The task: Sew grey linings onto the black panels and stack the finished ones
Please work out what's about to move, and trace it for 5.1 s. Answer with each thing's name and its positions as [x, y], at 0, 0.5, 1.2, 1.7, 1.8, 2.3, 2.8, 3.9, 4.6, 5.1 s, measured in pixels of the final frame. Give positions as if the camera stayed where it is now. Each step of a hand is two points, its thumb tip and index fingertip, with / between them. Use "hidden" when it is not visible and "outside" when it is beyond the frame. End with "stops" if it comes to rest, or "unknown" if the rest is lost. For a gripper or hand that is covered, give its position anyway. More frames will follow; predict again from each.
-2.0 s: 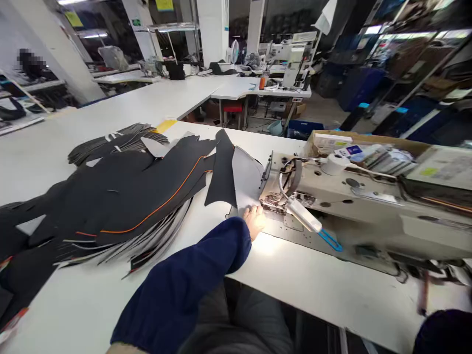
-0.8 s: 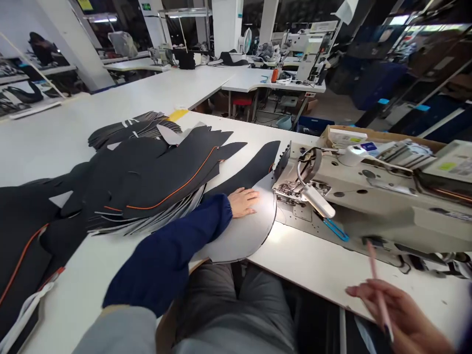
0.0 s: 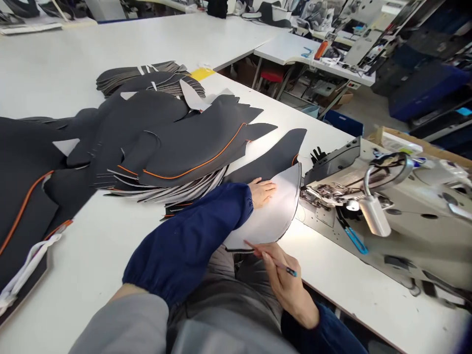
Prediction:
black panel with grey lining: [273, 202] [271, 201] [267, 170] [264, 161] [264, 160] [276, 167] [272, 169] [264, 173] stops
pink pencil: [271, 259] [299, 211] [372, 253] [349, 258] [355, 244] stops
blue thread snips: [353, 235] [353, 235] [353, 235] hidden hidden hidden hidden [327, 227] hidden hidden
left hand: [270, 197]/[278, 192] [269, 198]/[278, 193] [264, 211]/[279, 210] [263, 200]/[284, 189] [269, 198]/[285, 188] [291, 174]/[282, 178] unknown
right hand: [268, 255]/[256, 250] [291, 213]/[285, 218] [371, 270]/[349, 252] [347, 236]/[346, 232] [350, 235]/[348, 230] [351, 236]/[341, 231] [287, 184]/[288, 177] [342, 214]/[334, 211] [322, 219]/[325, 213] unknown

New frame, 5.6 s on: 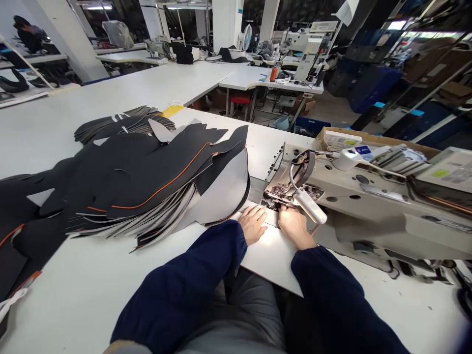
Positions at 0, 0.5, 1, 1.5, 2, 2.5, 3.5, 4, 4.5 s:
left hand: [267, 227]/[268, 214] [267, 227]/[267, 214] [267, 226]/[267, 214] [264, 225]/[268, 222] [263, 225]/[268, 221] [263, 224]/[266, 220] [323, 309]/[338, 311] [378, 332]/[396, 331] [375, 334]/[378, 326]
right hand: [281, 213]/[281, 210] [276, 211]/[281, 204] [280, 212]/[276, 202] [307, 251]/[307, 233] [281, 214]/[281, 206] [282, 214]/[281, 207] [460, 345]/[438, 308] unknown

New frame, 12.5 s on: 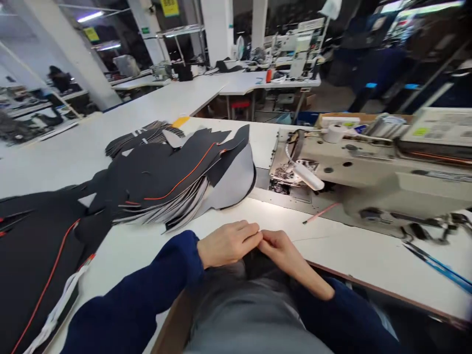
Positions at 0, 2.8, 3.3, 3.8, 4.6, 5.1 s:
bobbin of black thread: hidden hidden hidden [255, 218] [274, 189] hidden
left hand: [249, 240]/[259, 238] [231, 236]/[231, 229] unknown

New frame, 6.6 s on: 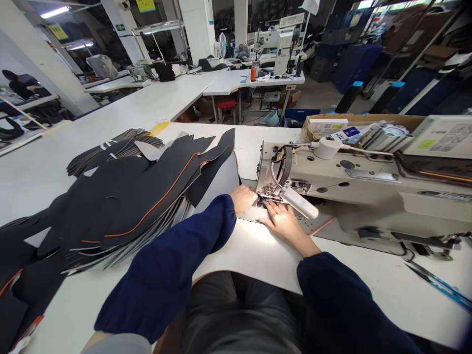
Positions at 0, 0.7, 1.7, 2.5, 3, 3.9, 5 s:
black panel with grey lining: [222, 178] [221, 173] [223, 187] [209, 190] [212, 185] [232, 198] [237, 201]
blue thread snips: [440, 285] [440, 285] hidden [292, 222] [342, 234] stops
left hand: [253, 200]/[253, 200] [240, 186]/[242, 185] [220, 184]/[223, 184] [178, 232]/[186, 235] [231, 222]/[232, 206] [248, 214]/[250, 208] [245, 216]/[252, 210]

